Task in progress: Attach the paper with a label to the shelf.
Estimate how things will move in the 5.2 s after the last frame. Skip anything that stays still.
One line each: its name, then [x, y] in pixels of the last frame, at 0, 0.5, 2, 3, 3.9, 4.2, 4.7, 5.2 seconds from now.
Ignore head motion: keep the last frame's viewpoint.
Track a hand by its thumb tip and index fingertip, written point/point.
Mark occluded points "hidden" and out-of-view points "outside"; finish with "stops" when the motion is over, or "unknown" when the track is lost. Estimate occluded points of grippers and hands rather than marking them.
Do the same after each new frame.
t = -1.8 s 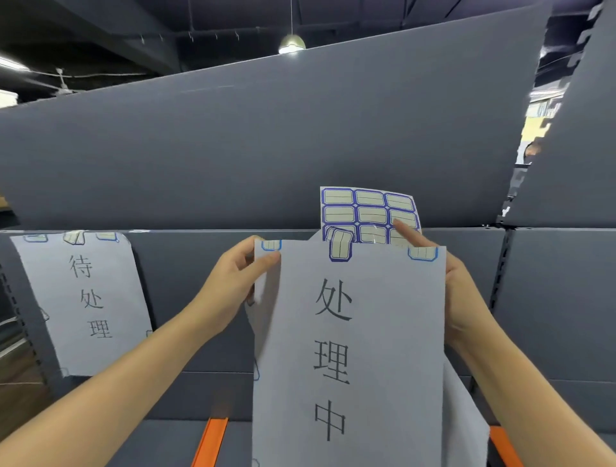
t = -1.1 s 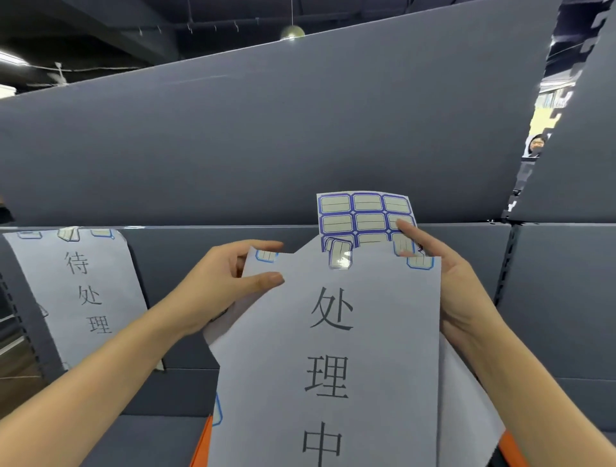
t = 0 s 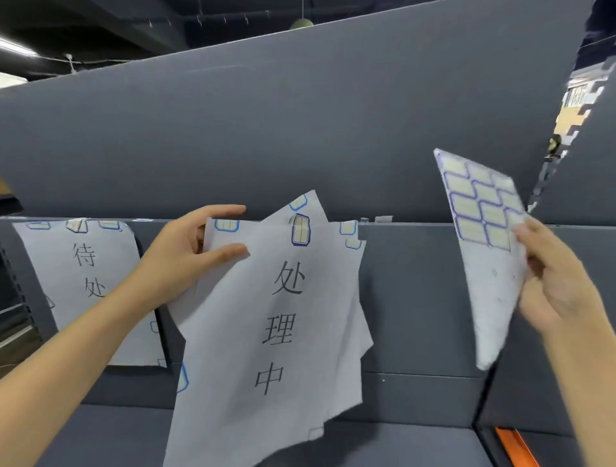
white paper sign 处理中: [269, 332] [247, 347] [273, 327] [294, 299] [352, 297] [359, 297] stops
sheet of blue-bordered labels: [489, 250] [393, 264] [356, 201] [312, 264] [354, 266] [362, 264] [357, 263] [357, 261]
white paper sign 异常: [346, 361] [335, 322] [398, 357] [387, 336] [427, 327] [439, 328] [431, 328] [430, 330]
white paper sign 已完成: [303, 210] [307, 205] [453, 376] hidden hidden hidden hidden hidden
small blue-bordered adhesive label: [498, 237] [386, 256] hidden hidden hidden hidden hidden hidden
left hand: [249, 250]/[251, 210] [251, 241]/[231, 212] [245, 216]/[256, 218] [267, 221]/[268, 222] [306, 226]/[308, 228] [312, 227]/[311, 226] [312, 223]/[312, 222] [325, 215]/[328, 218]
right hand: [510, 222]/[505, 202] [414, 254]/[397, 242] [389, 232]/[373, 213] [348, 262]/[324, 242] [393, 262]/[375, 251] [399, 261]/[381, 251] [396, 260]/[378, 250] [395, 261]/[384, 254]

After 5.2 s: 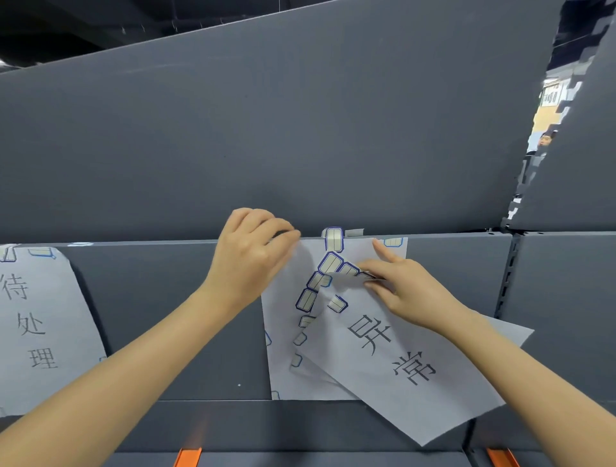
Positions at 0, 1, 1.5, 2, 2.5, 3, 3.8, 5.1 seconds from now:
white paper sign 处理中: [329, 320] [330, 320] [332, 331] [334, 334] [335, 327] [343, 322] [393, 313] [393, 313]
sheet of blue-bordered labels: [327, 279] [329, 282] [330, 285] [329, 288] [346, 282] [429, 272] outside outside
white paper sign 异常: [409, 356] [412, 354] [413, 363] [414, 372] [428, 389] [487, 401] outside hidden
left hand: [287, 231]/[291, 235] [332, 234]/[328, 244] [331, 242]/[337, 239] [340, 233]/[335, 248] [331, 236]/[326, 243] [289, 258]/[316, 255] [454, 313]/[448, 312] outside
right hand: [369, 279]/[357, 271] [371, 279]/[357, 275] [369, 281]/[356, 274] [372, 284]/[358, 277] [391, 284]/[379, 277] [477, 284]/[464, 277] outside unknown

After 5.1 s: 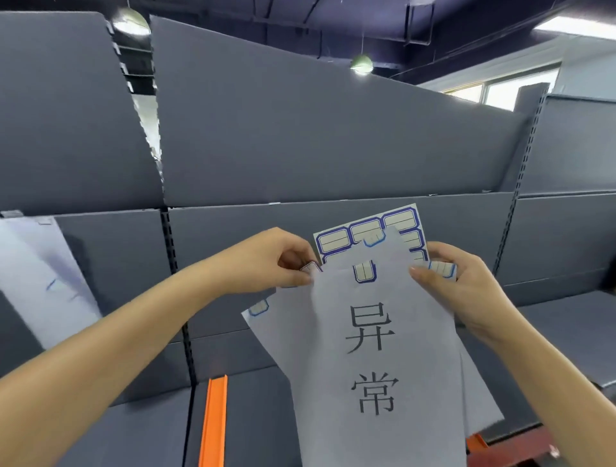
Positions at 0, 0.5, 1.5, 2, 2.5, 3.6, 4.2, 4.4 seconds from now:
sheet of blue-bordered labels: [371, 239] [386, 221] [352, 216] [342, 232] [334, 247] [362, 256] [373, 257] [372, 257]
white paper sign 异常: [380, 366] [376, 302] [387, 269] [425, 290] [418, 257] [433, 278] [438, 290] [428, 298]
white paper sign 已完成: [279, 332] [287, 249] [380, 195] [368, 217] [370, 239] [392, 231] [402, 241] [408, 244]
small blue-bordered adhesive label: hidden hidden hidden [340, 229] [331, 245] [355, 246] [366, 246] [367, 245]
left hand: [313, 280]/[317, 279] [281, 230]/[293, 200] [337, 214]/[332, 216] [314, 200]/[310, 203] [308, 212]/[306, 214] [333, 210]/[338, 209] [343, 212]/[349, 203] [345, 208]/[353, 194]
right hand: [407, 265]/[400, 252] [411, 240]/[408, 218] [377, 229]/[369, 212] [411, 246]/[402, 242] [433, 227]/[416, 228] [378, 205]/[366, 210] [378, 218]/[376, 221] [380, 215]/[376, 214]

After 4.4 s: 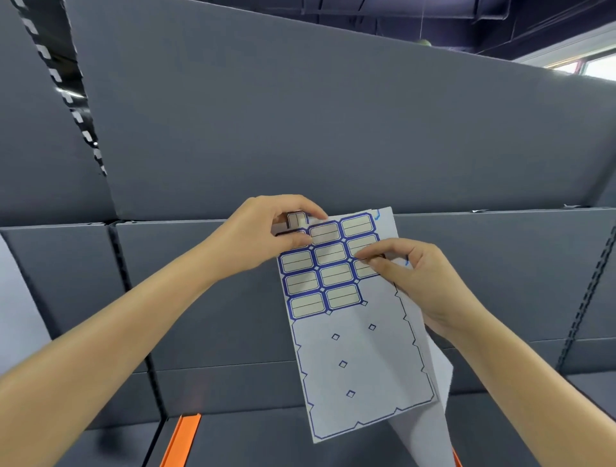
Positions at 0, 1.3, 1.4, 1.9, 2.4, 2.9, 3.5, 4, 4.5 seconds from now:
sheet of blue-bordered labels: [348, 318] [323, 290] [324, 291] [339, 287] [342, 286] [339, 289] [337, 289] [338, 291] [336, 295]
white paper sign 异常: [431, 409] [342, 414] [342, 419] [356, 409] [350, 405] [354, 401] [355, 393] [350, 392] [323, 441]
white paper sign 已完成: [409, 303] [365, 303] [365, 303] [362, 313] [360, 314] [368, 258] [372, 257] [373, 261] [372, 324]
small blue-bordered adhesive label: [343, 297] [319, 267] [319, 268] hidden hidden hidden hidden hidden [326, 282]
left hand: [314, 236]/[327, 217] [338, 266]/[307, 272] [334, 266]/[307, 275] [324, 263]/[311, 271] [332, 267]/[317, 276] [324, 286]/[317, 284] [341, 277]/[327, 272] [334, 280]/[321, 285] [351, 285]/[335, 282]
right hand: [368, 251]/[360, 249] [343, 240]/[341, 212] [342, 239]/[340, 212] [341, 243]/[346, 212] [343, 245]/[346, 217] [345, 254]/[342, 222] [346, 259]/[342, 228] [343, 268]/[340, 236] [356, 258]/[363, 226]

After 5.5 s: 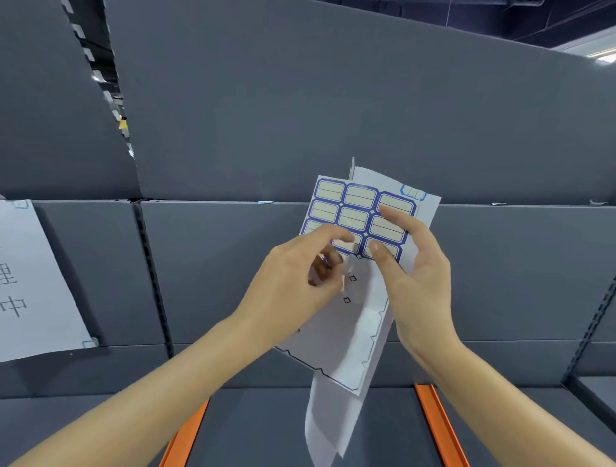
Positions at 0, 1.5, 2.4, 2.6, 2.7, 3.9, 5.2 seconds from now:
sheet of blue-bordered labels: [346, 279] [379, 314] [375, 306] [377, 302] [382, 302] [379, 310] [439, 326]
white paper sign 异常: [327, 424] [376, 429] [418, 407] [413, 405] [417, 407] [398, 407] [528, 398]
white paper sign 已完成: [385, 308] [309, 305] [302, 296] [308, 295] [312, 295] [313, 295] [312, 290]
small blue-bordered adhesive label: [343, 247] [322, 128] [311, 179] [296, 175] [280, 185] [280, 210] [303, 214]
left hand: [339, 265]/[356, 247] [302, 208]/[317, 126] [288, 213]/[304, 178] [279, 196]/[288, 175] [276, 186]/[277, 180] [288, 216]/[274, 208] [304, 222]/[309, 203]
right hand: [371, 242]/[378, 209] [392, 272]/[380, 258] [376, 264]/[371, 219] [383, 263]/[375, 219] [388, 260]/[380, 220] [386, 273]/[374, 231] [424, 282]/[394, 253]

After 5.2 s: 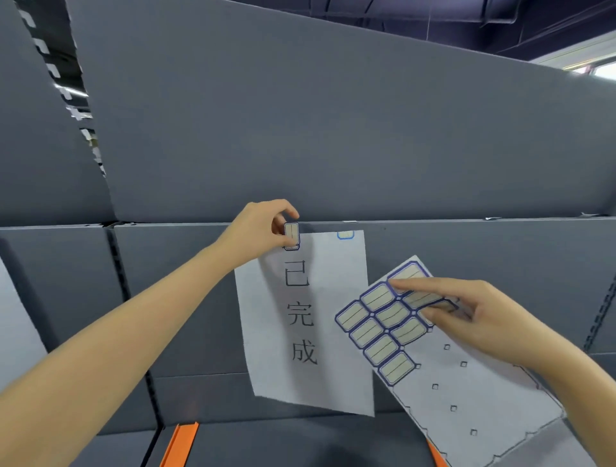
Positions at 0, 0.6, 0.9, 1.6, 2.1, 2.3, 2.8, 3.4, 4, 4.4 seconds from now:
sheet of blue-bordered labels: [443, 361] [380, 365] [342, 309] [350, 306] [354, 305] [353, 305] [355, 306] [353, 308] stops
white paper sign 异常: [549, 448] [416, 411] [391, 368] [386, 351] [389, 347] [389, 349] [390, 350] [390, 354] [388, 359] [397, 366]
white paper sign 已完成: [303, 316] [302, 294] [306, 295] stops
small blue-bordered adhesive label: [292, 234] [301, 225] [305, 227] stops
left hand: [293, 243]/[297, 223] [300, 228]/[303, 213] [302, 230]/[304, 210] [302, 223]/[307, 206] [301, 225]/[304, 213] [301, 223]/[306, 217] [292, 224]/[300, 224] [309, 218]/[297, 230] [309, 226]/[304, 230] [305, 223]/[306, 209]
right hand: [423, 308]/[390, 280] [356, 309]/[304, 306] [335, 278]/[297, 271] [343, 273]/[307, 268] stops

